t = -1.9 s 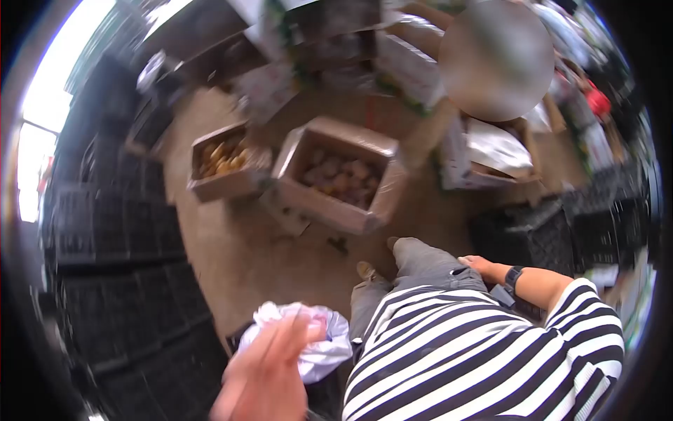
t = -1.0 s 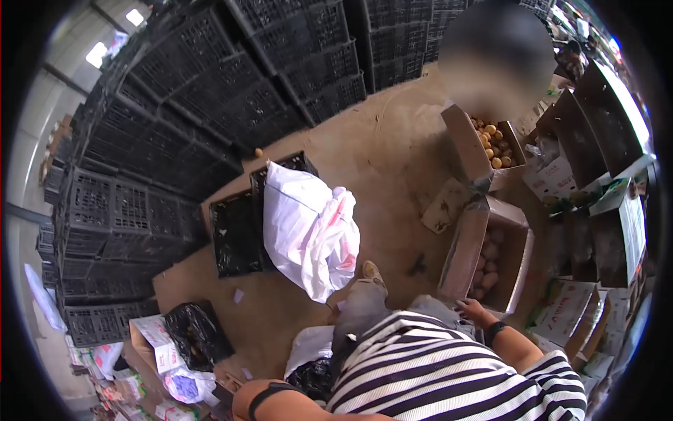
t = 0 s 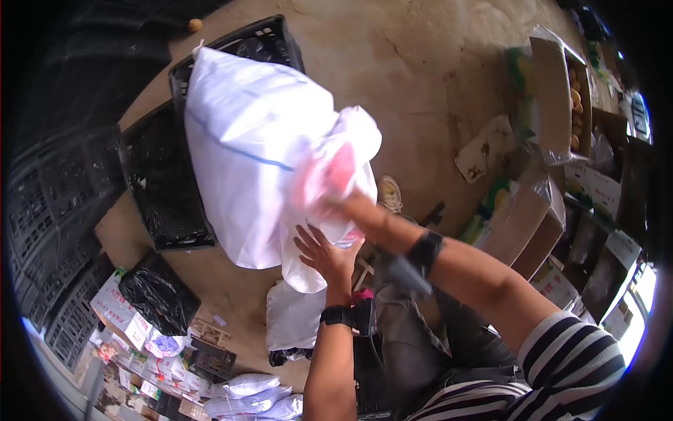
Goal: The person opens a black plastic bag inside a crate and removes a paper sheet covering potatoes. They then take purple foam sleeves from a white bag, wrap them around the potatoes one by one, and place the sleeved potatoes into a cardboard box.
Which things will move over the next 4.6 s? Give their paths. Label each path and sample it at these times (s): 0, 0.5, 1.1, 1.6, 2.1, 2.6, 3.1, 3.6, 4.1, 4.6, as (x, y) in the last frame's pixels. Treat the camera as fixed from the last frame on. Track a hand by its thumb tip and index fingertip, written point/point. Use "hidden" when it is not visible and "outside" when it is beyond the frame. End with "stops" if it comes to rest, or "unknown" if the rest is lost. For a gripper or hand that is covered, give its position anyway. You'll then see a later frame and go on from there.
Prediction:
white woven sack of foam sleeves: (276, 163) (145, 267) (166, 226) (310, 222) (310, 222) (310, 222) (310, 222) (196, 276) (164, 220) (135, 215)
black plastic crate of potatoes: (247, 63) (247, 63) (247, 63) (277, 110) (322, 129) (383, 191) (387, 207) (401, 161) stops
black plastic liner bag: (256, 49) (256, 49) (256, 49) (260, 121) (321, 134) (396, 192) (402, 201) (407, 174) stops
black plastic crate with tied bag: (166, 179) (166, 179) (166, 179) (166, 179) (166, 179) (166, 179) (166, 179) (166, 179) (166, 179) (165, 135)
right hand: (322, 199)/(317, 206) (295, 277)/(319, 195) (312, 201)/(326, 188) (314, 174)/(321, 158) (380, 153)/(377, 140) (452, 238)/(457, 217) (457, 235)/(456, 226) (461, 226)/(460, 221) (295, 237)/(295, 231) (189, 240)/(176, 235)

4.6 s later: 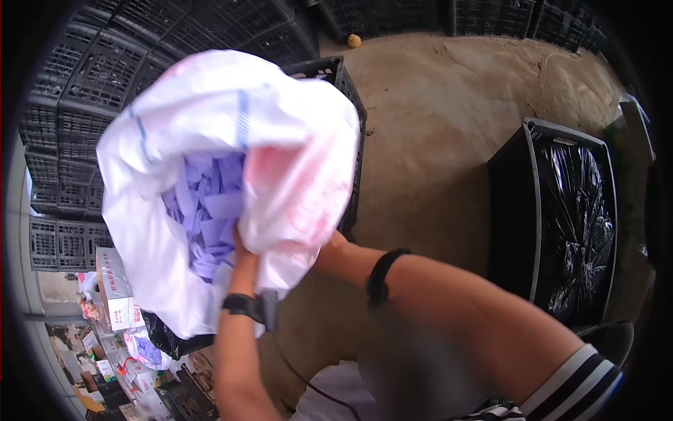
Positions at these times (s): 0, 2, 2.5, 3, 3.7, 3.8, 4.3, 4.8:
white woven sack of foam sleeves: (226, 184) (293, 250) (422, 187) (431, 189) (431, 189) (431, 189) (412, 200) (431, 203)
black plastic liner bag: (573, 232) (573, 232) (573, 232) (573, 232) (573, 232) (573, 232) (573, 232) (567, 246)
black plastic crate with tied bag: (331, 105) (468, 308) stops
right hand: (293, 252)/(278, 234) (413, 419)/(392, 398) (493, 374)/(486, 369) (477, 401)/(476, 392) (506, 390)/(503, 382) (508, 393)/(504, 385) (579, 275)/(583, 262) (586, 315)/(588, 311)

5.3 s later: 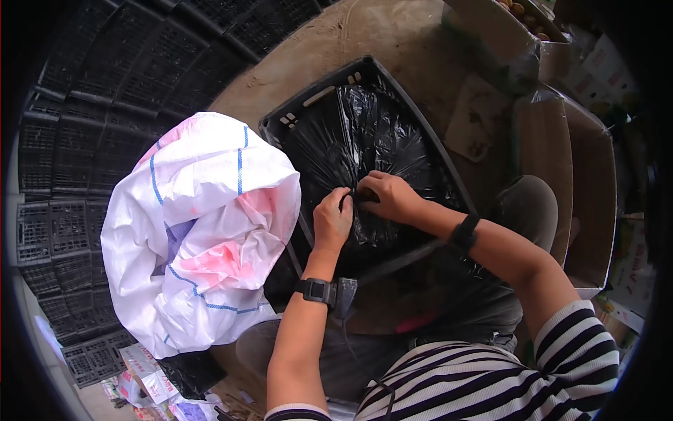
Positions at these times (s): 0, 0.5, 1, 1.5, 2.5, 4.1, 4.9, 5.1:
black plastic liner bag: (363, 174) (363, 170) (370, 180) (362, 176) (382, 175) (367, 185) (366, 175) (373, 167)
left hand: (349, 197)/(347, 191) (348, 189)/(351, 179) (320, 178)/(328, 177) (332, 207)/(337, 191) (332, 302)/(328, 297) (260, 124)/(254, 118) (342, 263)/(311, 262) (357, 288)/(362, 291)
right hand: (366, 200)/(366, 189) (373, 206)/(370, 199) (393, 260)/(390, 248) (393, 224)/(379, 203) (461, 270)/(457, 266) (392, 64)/(380, 74) (474, 161)/(467, 159) (419, 195)/(389, 169)

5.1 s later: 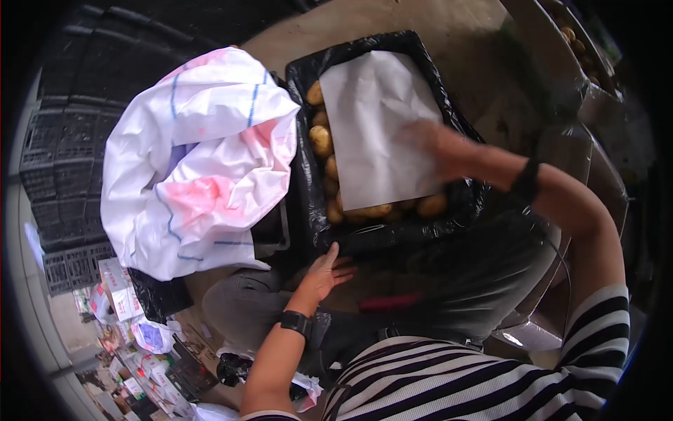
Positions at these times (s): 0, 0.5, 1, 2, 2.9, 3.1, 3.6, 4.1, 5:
white woven sack of foam sleeves: (200, 166) (200, 166) (200, 166) (187, 166) (202, 172) (190, 170) (221, 180) (210, 185) (206, 187)
white paper sheet: (381, 128) (301, 105) (146, 366) hidden hidden hidden hidden hidden hidden
left hand: (336, 247)/(341, 252) (250, 249)/(295, 220) (160, 395)/(150, 380) (153, 278)/(128, 281) (93, 258)/(96, 234) (83, 278)/(81, 251) (163, 217)/(149, 186) (119, 182)/(137, 173) (138, 119)/(141, 130)
right hand: (422, 175)/(400, 140) (366, 168)/(318, 154) (229, 383)/(186, 380) (199, 230)/(178, 181) (202, 279)/(184, 245) (185, 257)/(153, 233) (220, 296)/(207, 275) (214, 112)/(182, 87) (170, 210)/(146, 166)

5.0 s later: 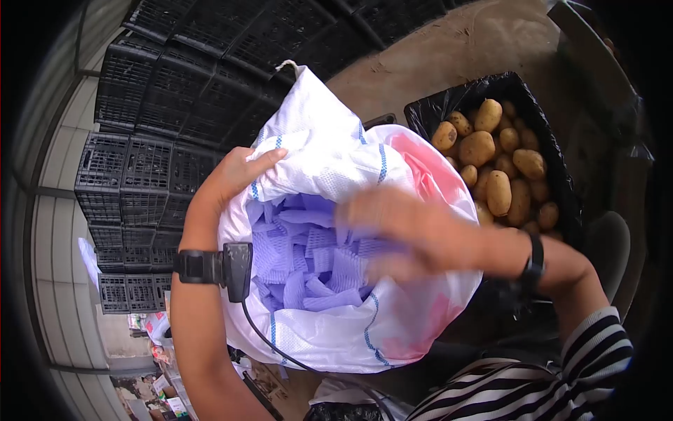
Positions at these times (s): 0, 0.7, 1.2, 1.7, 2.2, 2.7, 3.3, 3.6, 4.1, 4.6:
white woven sack of foam sleeves: (342, 237) (344, 212) (331, 233) (337, 213) (342, 221) (345, 217) (354, 219) stops
yellow potato: hidden hidden hidden hidden hidden hidden hidden (541, 222) (563, 222) (547, 268)
purple foam sleeve: hidden hidden hidden hidden hidden hidden hidden (415, 223) (474, 232) (509, 239)
left hand: (276, 152)/(273, 167) (355, 206)/(359, 179) (326, 267)/(297, 234) (335, 237)/(329, 229) (356, 265)/(354, 261) (333, 230)/(297, 217) (387, 241)/(363, 209) (421, 247)/(414, 229) (479, 242)/(479, 224) (521, 250)/(520, 229)
right hand: (374, 275)/(346, 219) (425, 315)/(409, 300) (390, 234)/(413, 204) (410, 189)/(412, 194) (399, 314)/(388, 293) (422, 301)/(413, 293) (477, 272)/(477, 241) (544, 227)/(538, 217) (567, 229)/(564, 214) (583, 273)/(555, 264)

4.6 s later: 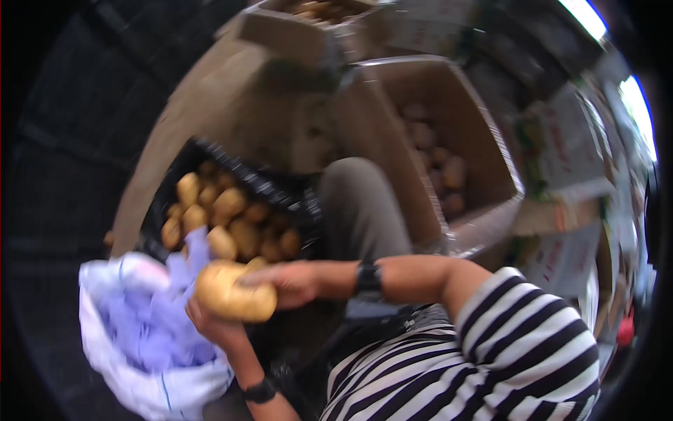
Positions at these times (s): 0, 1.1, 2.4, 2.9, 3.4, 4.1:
yellow potato: hidden (277, 247) (388, 204) hidden hidden hidden
large yellow potato: hidden hidden (267, 271) (279, 253) (253, 265) (290, 284)
purple foam sleeve: hidden (229, 300) (393, 209) hidden hidden hidden
purple foam sleeve: hidden (182, 308) (182, 308) (198, 278) (202, 302) (266, 269)
left hand: (221, 291)/(202, 281) (240, 293)/(234, 280) (393, 254)/(382, 239) (217, 278)/(205, 273) (219, 296)/(205, 286) (261, 278)/(251, 271)
right hand: (242, 279)/(222, 291) (273, 261)/(272, 243) (402, 214)/(403, 187) (290, 253)/(282, 242) (269, 238)/(271, 236) (296, 270)/(290, 255)

